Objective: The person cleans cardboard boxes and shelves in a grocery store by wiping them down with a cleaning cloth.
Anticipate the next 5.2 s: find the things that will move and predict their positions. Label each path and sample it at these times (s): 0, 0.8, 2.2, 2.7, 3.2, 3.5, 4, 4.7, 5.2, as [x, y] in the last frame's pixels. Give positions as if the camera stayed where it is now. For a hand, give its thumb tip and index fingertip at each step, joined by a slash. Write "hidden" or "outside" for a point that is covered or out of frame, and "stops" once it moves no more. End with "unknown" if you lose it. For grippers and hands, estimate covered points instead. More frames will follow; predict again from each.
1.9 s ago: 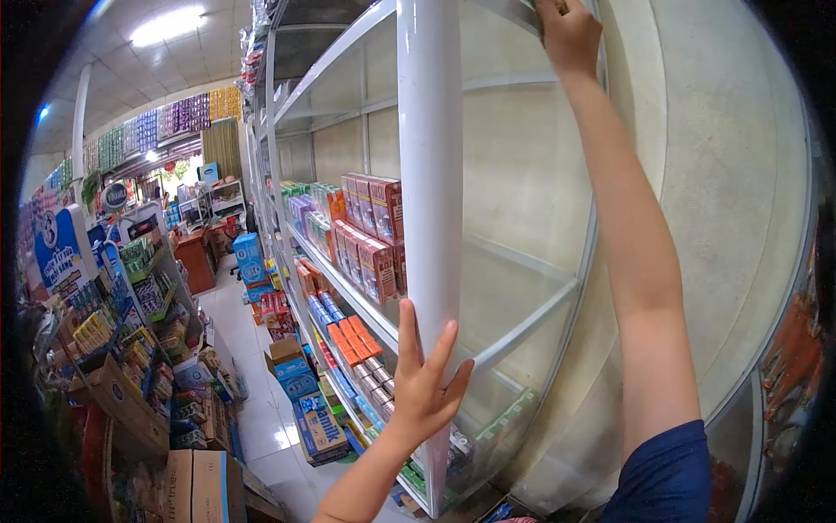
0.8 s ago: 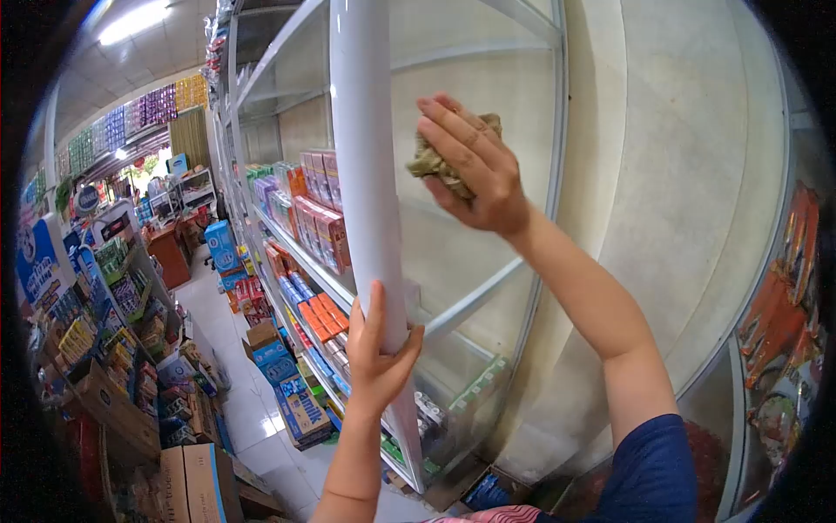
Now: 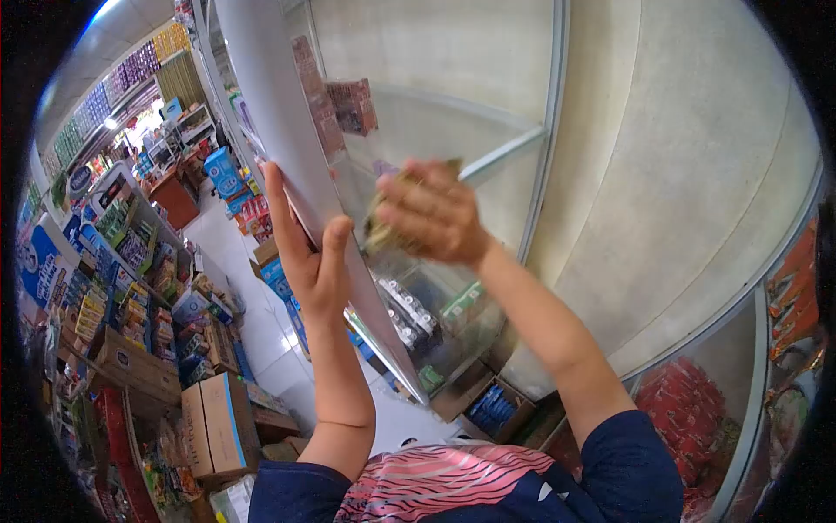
olive-green cleaning cloth: [398, 209] [406, 323] [422, 380] [535, 481] hidden hidden hidden hidden hidden
left hand: [349, 215]/[269, 170] [373, 209]/[264, 163] [357, 210]/[267, 168] [498, 499]/[533, 468] unknown
right hand: [392, 230]/[386, 188] [404, 328]/[400, 314] [433, 388]/[429, 368] [525, 480]/[561, 482] [647, 514]/[679, 522] [626, 519]/[649, 511] [631, 517]/[648, 508] [636, 509]/[659, 500] [638, 506]/[659, 497]

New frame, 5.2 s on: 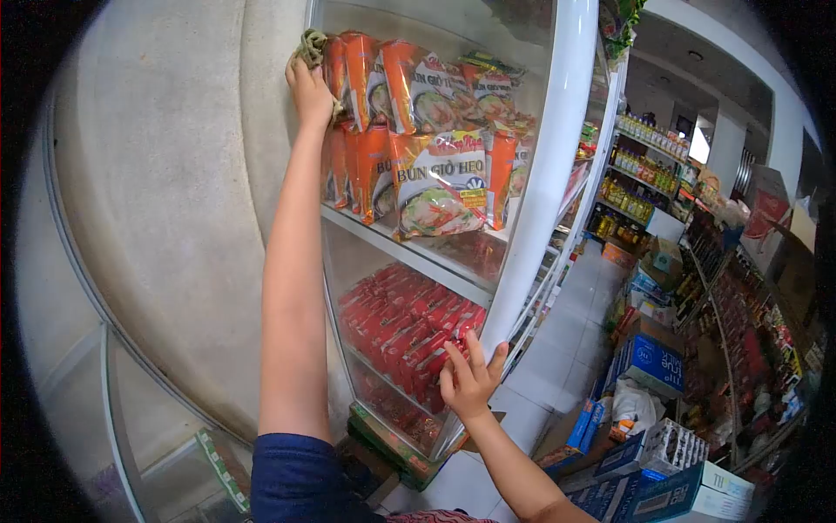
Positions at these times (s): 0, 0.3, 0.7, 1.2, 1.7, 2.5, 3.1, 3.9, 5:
olive-green cleaning cloth: [311, 55] [397, 90] [494, 242] [309, 211] [438, 308] [414, 334] [337, 321] [357, 342] [321, 239]
left hand: [320, 63]/[304, 53] [411, 128]/[380, 96] [480, 265]/[484, 242] [328, 219]/[311, 209] [444, 324]/[436, 321] [420, 349]/[405, 334] [346, 328]/[334, 318] [365, 352]/[349, 341] [329, 233]/[308, 236]
right hand: [452, 364]/[447, 345] [458, 363]/[453, 344] [456, 364]/[455, 346] [455, 363]/[450, 349] [457, 373]/[457, 346] [454, 381]/[463, 350] [457, 381]/[463, 350] [454, 380]/[462, 351] [455, 374]/[459, 357]

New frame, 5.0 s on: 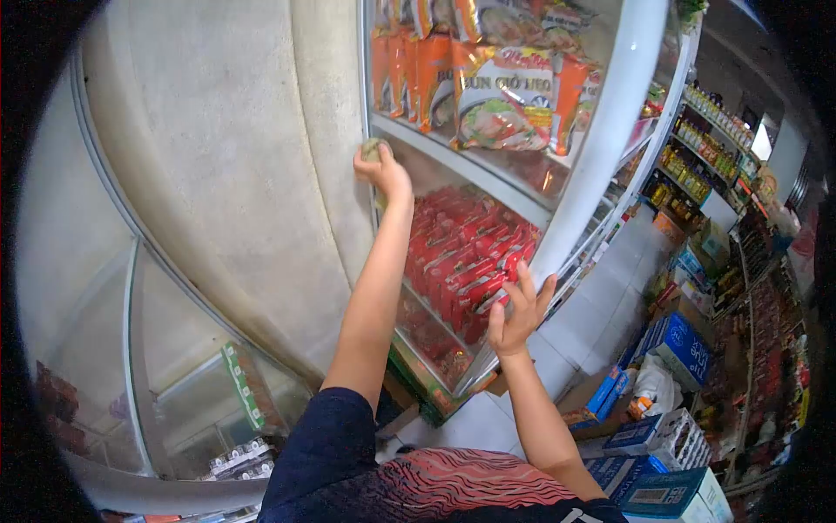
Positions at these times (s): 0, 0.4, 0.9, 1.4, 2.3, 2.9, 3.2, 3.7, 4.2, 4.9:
olive-green cleaning cloth: [372, 150] [540, 207] [361, 48] [354, 106] hidden hidden [409, 384] [411, 399] [425, 355] [441, 15]
left hand: [381, 145]/[359, 148] [546, 224]/[518, 167] [378, 51]/[351, 45] [395, 41]/[378, 33] [393, 412]/[394, 412] [404, 452]/[404, 449] [399, 458]/[399, 456] [410, 403]/[400, 390] [398, 322]/[405, 314] [462, 34]/[409, 10]
right hand: [499, 302]/[505, 284] [497, 304]/[503, 286] [495, 303]/[501, 289] [495, 301]/[498, 288] [487, 345]/[489, 339] [410, 382]/[415, 391] [412, 386]/[416, 384] [419, 385]/[410, 384] [462, 375]/[466, 373] [512, 273]/[520, 249]

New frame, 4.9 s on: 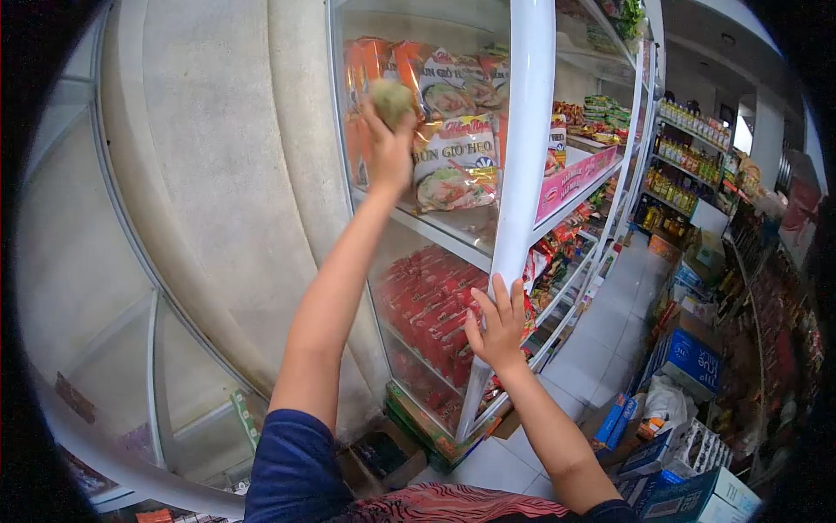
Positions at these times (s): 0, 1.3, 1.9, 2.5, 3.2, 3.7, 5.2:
olive-green cleaning cloth: [391, 102] outside [498, 157] [368, 197] [378, 272] [382, 295] [578, 348]
left hand: [407, 117]/[366, 100] outside [495, 182]/[487, 162] [384, 213]/[370, 202] [392, 283]/[374, 279] [397, 308]/[387, 300] [556, 360]/[557, 356]
right hand: [472, 312]/[474, 291] [476, 315]/[476, 300] [491, 307]/[524, 280] [494, 308]/[529, 278] [467, 321]/[480, 297] [471, 323]/[478, 299] [580, 364]/[588, 338]

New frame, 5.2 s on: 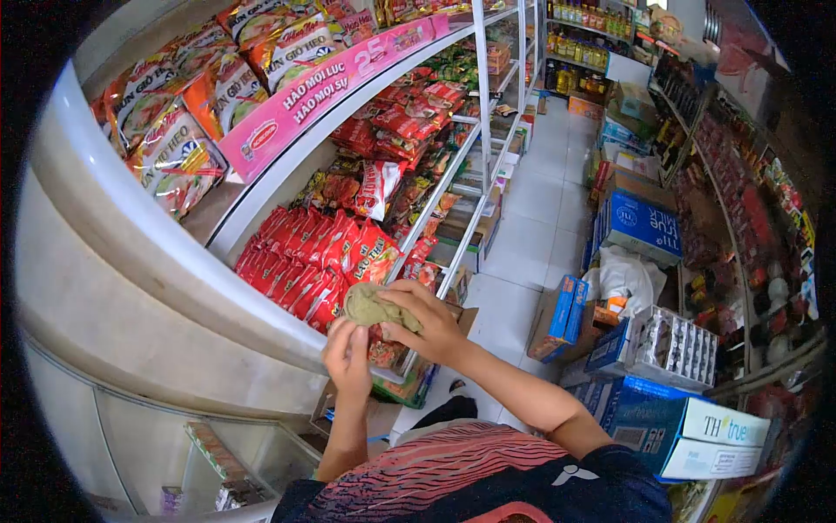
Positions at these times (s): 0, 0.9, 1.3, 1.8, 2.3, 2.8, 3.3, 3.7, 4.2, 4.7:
olive-green cleaning cloth: [376, 307] [297, 109] [450, 22] [395, 47] [275, 153] [242, 154] [347, 69] [392, 54] [438, 20] [452, 22]
left hand: [356, 327]/[360, 319] [280, 177]/[225, 165] [261, 179]/[219, 181] [257, 184]/[223, 174] [260, 191]/[224, 172] [254, 188]/[226, 177] [278, 181]/[231, 170] [274, 182]/[230, 171] [256, 166]/[234, 148] [403, 55]/[393, 37]
right hand: [390, 326]/[386, 290] [315, 122]/[303, 109] [447, 29]/[449, 20] [400, 57]/[396, 44] [295, 160]/[276, 151] [261, 166]/[239, 152] [362, 81]/[356, 68] [403, 62]/[399, 51] [438, 31]/[439, 22] [453, 21]/[450, 14]

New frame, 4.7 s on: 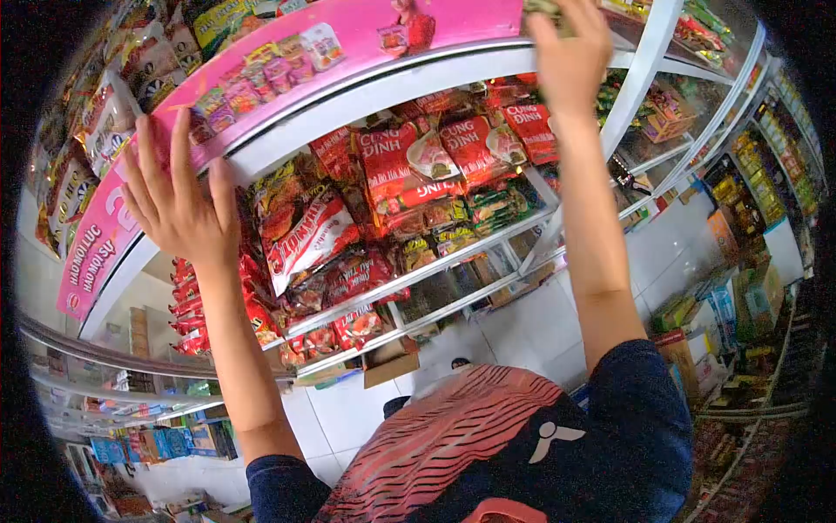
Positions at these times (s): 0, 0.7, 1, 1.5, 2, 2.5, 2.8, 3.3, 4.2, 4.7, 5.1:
olive-green cleaning cloth: [546, 16] [490, 206] [501, 206] [478, 216] [369, 267] [455, 215] [406, 243] [383, 259] [325, 295] [452, 228] [443, 230]
left hand: [217, 150]/[186, 109] [390, 291]/[379, 265] [389, 289]/[377, 263] [388, 286]/[375, 264] [379, 287]/[359, 264] [398, 275]/[371, 254] [429, 258]/[414, 246] [402, 266]/[389, 270] [344, 302]/[337, 300] [470, 242]/[453, 232] [438, 257]/[429, 239]
right hand: [551, 12]/outside [495, 220]/[487, 211] [506, 219]/[496, 211] [487, 228]/[476, 220] [388, 269]/[378, 262] [455, 228]/[453, 216] [464, 252]/[456, 239] [614, 158]/[618, 157] [575, 184]/[583, 172] [588, 218]/[591, 206] [444, 248]/[445, 225]

